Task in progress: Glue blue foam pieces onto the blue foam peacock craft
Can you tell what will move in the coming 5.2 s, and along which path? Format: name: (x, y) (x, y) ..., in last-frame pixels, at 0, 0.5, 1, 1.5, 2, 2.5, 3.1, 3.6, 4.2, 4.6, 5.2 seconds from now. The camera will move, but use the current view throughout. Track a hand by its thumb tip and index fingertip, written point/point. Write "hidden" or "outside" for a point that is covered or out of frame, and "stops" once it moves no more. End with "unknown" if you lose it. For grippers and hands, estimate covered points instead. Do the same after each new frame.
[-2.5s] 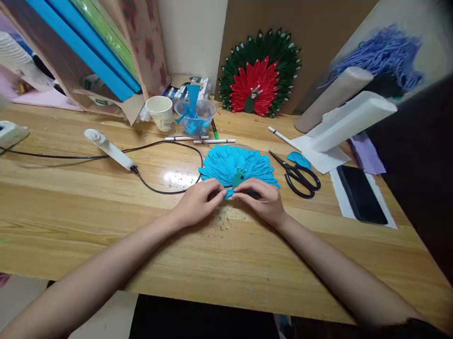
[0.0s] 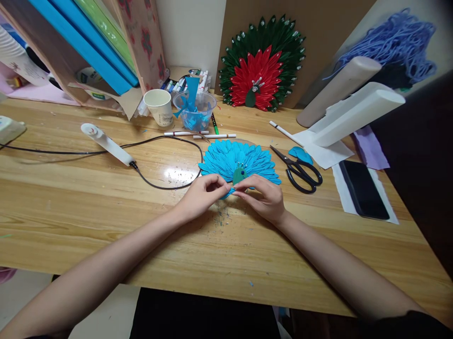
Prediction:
small blue foam feather: (231, 190) (231, 191) (232, 190) (231, 187) (230, 186) (228, 181) (230, 180) (231, 178) (231, 180) (230, 181) (252, 165)
left hand: (232, 187)/(227, 194) (231, 187)/(228, 193) (233, 188)/(230, 193) (228, 185)/(222, 193) (227, 183)/(221, 193) (223, 178)/(217, 190) (223, 176)/(220, 188) (223, 177)/(218, 184) (226, 179)/(220, 187) (225, 179)/(219, 187) (220, 174)/(213, 182)
right hand: (235, 195)/(234, 190) (235, 195)/(232, 192) (235, 194)/(233, 191) (237, 190)/(236, 189) (238, 189)/(236, 189) (241, 183)/(239, 183) (239, 185)/(236, 184) (240, 181)/(236, 183) (239, 185)/(236, 184) (240, 185)/(237, 186) (256, 169)/(252, 168)

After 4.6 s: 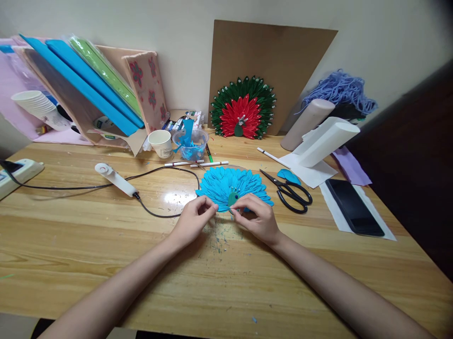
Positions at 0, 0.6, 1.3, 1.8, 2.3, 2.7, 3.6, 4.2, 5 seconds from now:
small blue foam feather: (223, 208) (241, 192) (224, 207) (247, 161) stops
small blue foam feather: hidden hidden hidden hidden hidden (285, 169) (283, 163) (229, 200) (220, 212)
left hand: (220, 205)/(215, 213) (215, 200)/(210, 208) (219, 205)/(215, 212) (213, 198)/(215, 204) (215, 200)/(216, 206) (222, 208)/(223, 215) (223, 211)/(224, 212) (224, 211)/(225, 214) (220, 210)/(220, 225)
right hand: (234, 211)/(232, 211) (247, 195)/(244, 194) (231, 208)/(231, 209) (261, 156)/(259, 158) (261, 163)/(256, 164) (283, 173)/(284, 169) (288, 161)/(283, 159) (230, 197)/(232, 193) (224, 210)/(219, 209)

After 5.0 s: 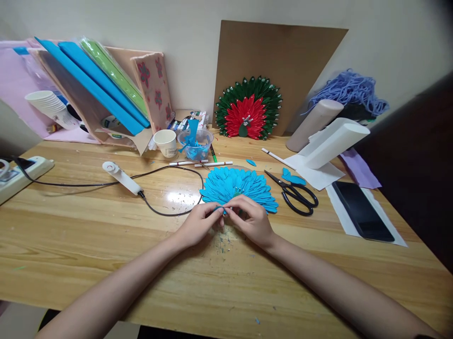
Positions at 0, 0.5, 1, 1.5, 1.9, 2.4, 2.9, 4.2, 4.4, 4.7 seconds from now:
left hand: (224, 210)/(223, 225) (223, 207)/(223, 221) (224, 212)/(223, 225) (223, 210)/(222, 225) (223, 211)/(223, 223) (227, 206)/(224, 220) (228, 207)/(223, 214) (224, 212)/(224, 216) (223, 211)/(222, 214) (219, 207)/(217, 211)
right hand: (228, 210)/(223, 208) (229, 213)/(221, 210) (228, 210)/(228, 210) (230, 208)/(232, 211) (229, 208)/(229, 208) (229, 213)/(226, 213) (228, 211)/(227, 212) (227, 211)/(231, 206) (228, 210)/(234, 208) (229, 206)/(238, 204)

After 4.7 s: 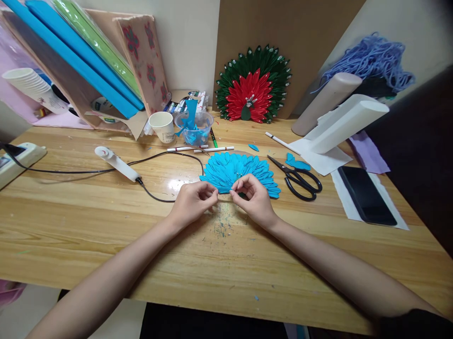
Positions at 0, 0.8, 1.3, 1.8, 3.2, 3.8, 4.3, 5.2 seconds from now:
right hand: (230, 192)/(239, 189) (233, 191)/(236, 188) (228, 198)/(225, 196) (228, 198)/(225, 197) (228, 194)/(228, 196) (229, 193)/(228, 193) (228, 197)/(227, 198) (228, 193)/(231, 192)

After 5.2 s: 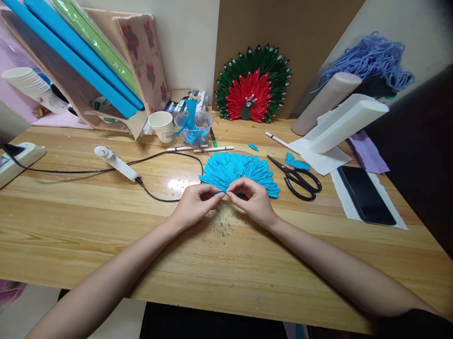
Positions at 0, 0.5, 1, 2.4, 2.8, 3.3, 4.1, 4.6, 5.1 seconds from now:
left hand: (225, 195)/(224, 198) (222, 195)/(221, 200) (220, 192)/(218, 197) (223, 199)/(222, 203) (223, 198)/(222, 202) (220, 198)/(220, 200) (216, 195)/(217, 198) (224, 193)/(220, 201) (223, 193)/(220, 199)
right hand: (228, 193)/(230, 192) (228, 193)/(232, 190) (232, 189)/(232, 187) (228, 197)/(225, 198) (226, 201)/(222, 201) (227, 198)/(225, 198) (229, 196)/(228, 199) (229, 195)/(226, 195) (226, 197)/(223, 194)

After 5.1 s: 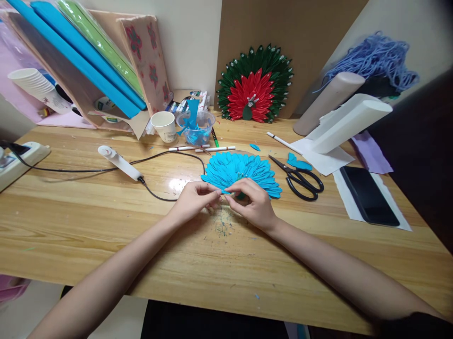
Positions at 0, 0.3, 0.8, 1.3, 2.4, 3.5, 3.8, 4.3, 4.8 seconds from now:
small blue foam feather: (224, 192) (223, 193) (224, 196) (226, 195) (226, 191) (226, 192) (227, 191) (223, 193) (129, 178)
left hand: (225, 193)/(222, 198) (224, 196)/(223, 198) (225, 199)/(224, 200) (224, 194)/(222, 200) (224, 191)/(221, 195) (224, 195)/(219, 199) (226, 193)/(220, 198) (225, 189)/(219, 205) (112, 177)/(129, 191)
right hand: (228, 197)/(225, 194) (228, 197)/(226, 197) (228, 199)/(227, 201) (228, 198)/(227, 197) (229, 195)/(228, 192) (231, 192)/(231, 196) (232, 192)/(231, 194) (231, 198)/(227, 195) (209, 202)/(202, 197)

